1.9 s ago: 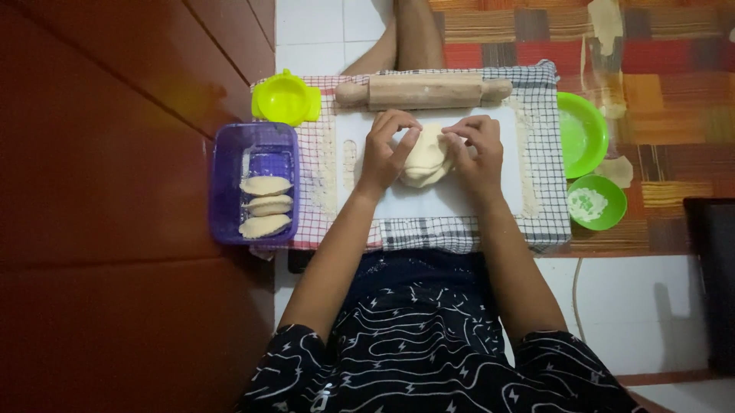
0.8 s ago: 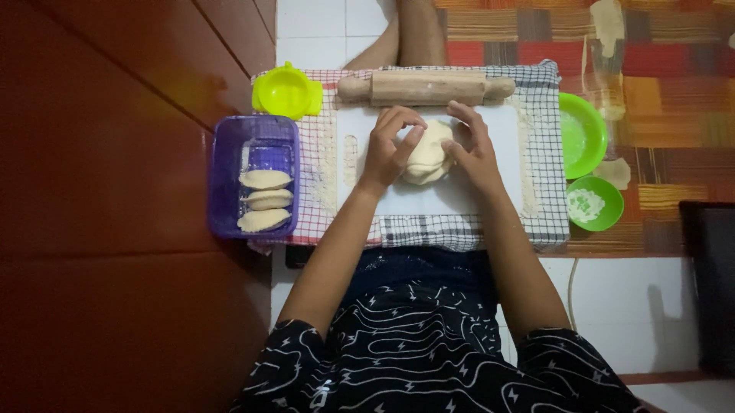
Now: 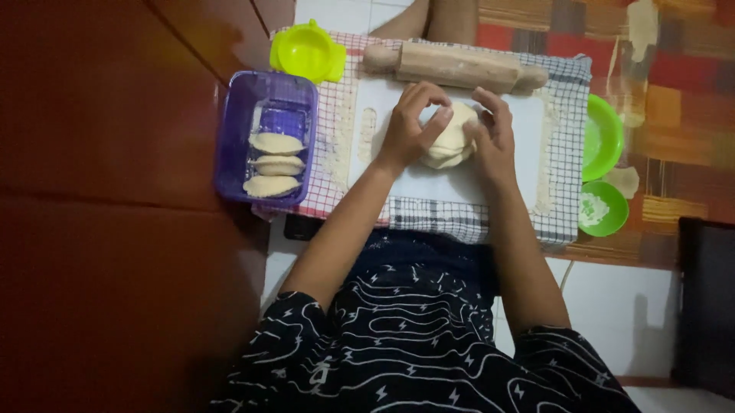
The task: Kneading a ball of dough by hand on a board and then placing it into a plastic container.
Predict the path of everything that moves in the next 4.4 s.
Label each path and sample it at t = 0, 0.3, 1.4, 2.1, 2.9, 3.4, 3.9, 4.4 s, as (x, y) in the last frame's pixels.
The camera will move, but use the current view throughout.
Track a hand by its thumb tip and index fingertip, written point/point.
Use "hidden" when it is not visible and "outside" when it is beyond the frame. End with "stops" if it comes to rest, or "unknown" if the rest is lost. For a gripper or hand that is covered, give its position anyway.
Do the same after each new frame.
left hand: (453, 107)/(450, 108) (436, 97)/(438, 106) (448, 100)/(438, 121) (465, 132)/(470, 113) (464, 128)/(468, 116) (463, 123)/(467, 115) (461, 123)/(466, 115) (455, 126)/(465, 118)
right hand: (466, 122)/(476, 89) (482, 112)/(478, 112) (503, 113)/(487, 123) (539, 113)/(527, 96) (544, 116)/(533, 96) (542, 136)/(540, 122) (549, 133)/(545, 129) (555, 126)/(553, 116)

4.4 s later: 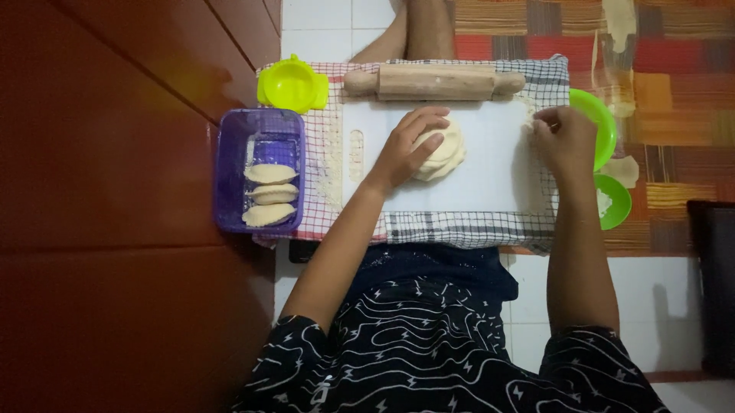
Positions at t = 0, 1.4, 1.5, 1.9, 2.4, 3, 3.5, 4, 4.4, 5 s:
crimped dough dumpling: (270, 173) (270, 173) (270, 173) (270, 173) (278, 173) (277, 162) (272, 143) (263, 154) (279, 163) (288, 162)
left hand: (440, 140)/(449, 130) (416, 114)/(425, 122) (379, 117)/(385, 116) (288, 186)/(277, 162) (289, 183)/(285, 168) (279, 177)/(275, 161) (276, 164)/(264, 149) (273, 147)/(261, 137) (268, 139)/(267, 142) (282, 182)/(289, 144)
right hand: (541, 128)/(539, 119) (502, 121)/(498, 124) stops

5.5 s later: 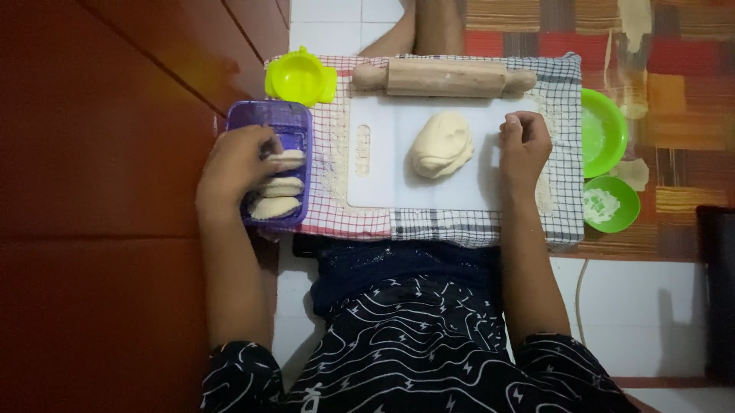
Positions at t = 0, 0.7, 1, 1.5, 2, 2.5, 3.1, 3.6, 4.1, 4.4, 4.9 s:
purple plastic container: (268, 163) (268, 163) (268, 163) (268, 163) (268, 163) (272, 169) (371, 149) (380, 152) (365, 152) (357, 156) (350, 163)
crimped dough dumpling: (285, 158) (281, 169) (281, 168) (272, 152) (254, 151) hidden hidden hidden (352, 165) stops
left hand: (280, 174)/(273, 157) (259, 172)/(271, 168) (261, 172)/(267, 167) (243, 209)/(236, 206) (242, 235)/(243, 256) (252, 222)/(234, 217) (343, 207)/(318, 198) (355, 207)/(336, 199) (346, 207)/(324, 199) (335, 212)/(316, 204) (326, 213)/(307, 203)
right hand: (513, 120)/(508, 118) (513, 119)/(507, 118) (513, 118)/(507, 117) (395, 145)/(387, 137) (266, 152)/(265, 137) (275, 179)/(270, 165) (344, 144)/(356, 111) (362, 125)/(362, 127) (370, 121)/(372, 116) (379, 104)/(383, 102) (374, 113)/(374, 110)

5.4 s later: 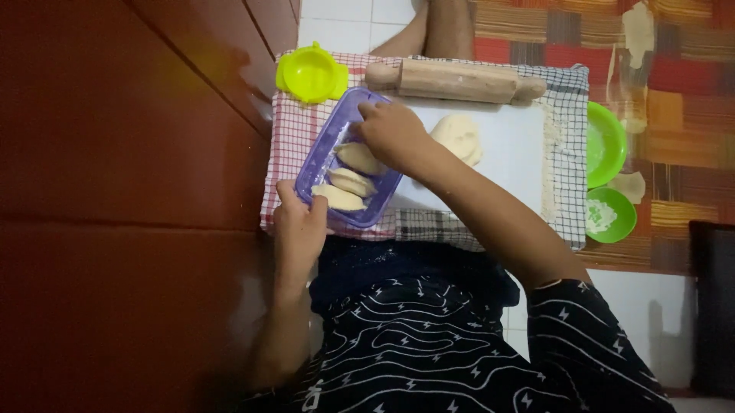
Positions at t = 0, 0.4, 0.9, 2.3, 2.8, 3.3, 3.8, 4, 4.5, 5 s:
crimped dough dumpling: (358, 157) (355, 161) (349, 163) (345, 148) (346, 152) (345, 153) (344, 154) (364, 149) (415, 135) (470, 120)
crimped dough dumpling: (351, 181) (351, 181) (351, 181) (334, 173) (337, 170) (334, 175) (333, 174) (331, 174) (335, 170) (453, 124)
left hand: (321, 198)/(304, 187) (312, 196)/(296, 186) (302, 193)/(293, 180) (299, 169)/(287, 145) (302, 186)/(289, 161) (308, 192)/(294, 167) (308, 201)/(293, 175) (309, 200)/(294, 174) (311, 200)/(298, 171) (304, 198)/(287, 172)
right hand: (367, 132)/(361, 136) (365, 144)/(346, 143) (362, 146)/(346, 140) (336, 171)/(341, 137) (338, 172)/(349, 136) (340, 186)/(339, 141) (337, 189)/(349, 147) (341, 198)/(342, 148) (339, 193)/(346, 147) (449, 146)/(463, 105)

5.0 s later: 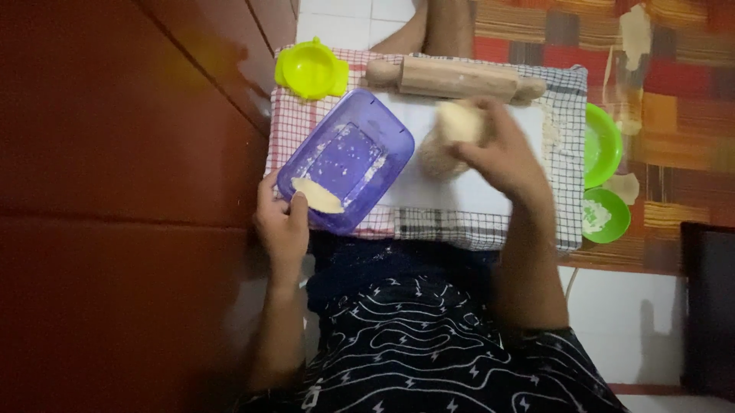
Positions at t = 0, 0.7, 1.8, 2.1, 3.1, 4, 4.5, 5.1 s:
purple plastic container: (346, 161) (345, 161) (350, 160) (346, 160) (336, 158) (358, 140) (372, 135) (371, 129)
crimped dough dumpling: (471, 119) (525, 139) (532, 152) stops
crimped dough dumpling: (454, 123) (502, 151) stops
crimped dough dumpling: (318, 196) (318, 196) (318, 195) (312, 193) (444, 165) (498, 191) stops
left hand: (302, 195)/(286, 168) (300, 195)/(285, 168) (306, 189)/(290, 161) (305, 190)/(289, 164) (294, 187)/(277, 161) (302, 182)/(288, 153) (321, 183)/(314, 163) (315, 176)/(308, 159)
right hand: (449, 145)/(464, 104) (502, 142)/(538, 116) (345, 219)/(324, 175) (338, 213)/(324, 183) (439, 189)/(446, 158) (423, 134)/(420, 98) (433, 111)/(419, 94) (356, 160)/(354, 117)

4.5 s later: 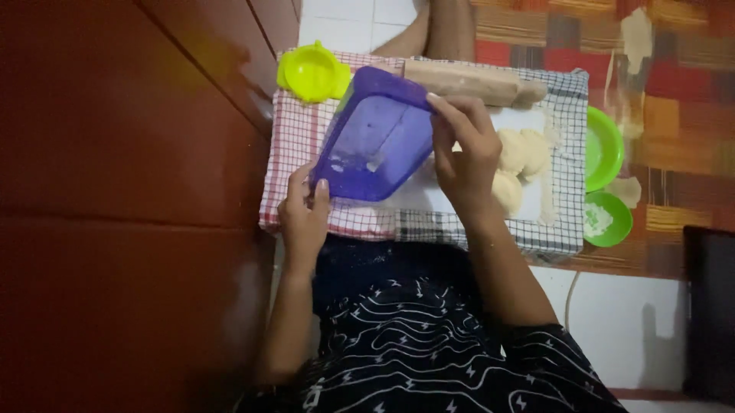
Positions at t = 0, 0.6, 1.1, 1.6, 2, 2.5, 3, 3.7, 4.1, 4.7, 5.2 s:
left hand: (324, 182)/(316, 162) (318, 175)/(311, 159) (315, 169)/(313, 155) (320, 173)/(315, 156) (321, 172)/(317, 154) (320, 173)/(317, 155) stops
right hand: (436, 111)/(423, 93) (359, 160)/(357, 116) (355, 151)/(342, 119) (356, 177)/(337, 162) (352, 166)/(342, 151) (353, 175)/(347, 171) (351, 175)/(334, 162) (348, 172)/(336, 158) (348, 173)/(341, 160) (346, 165)/(329, 160) (352, 153)/(344, 143)

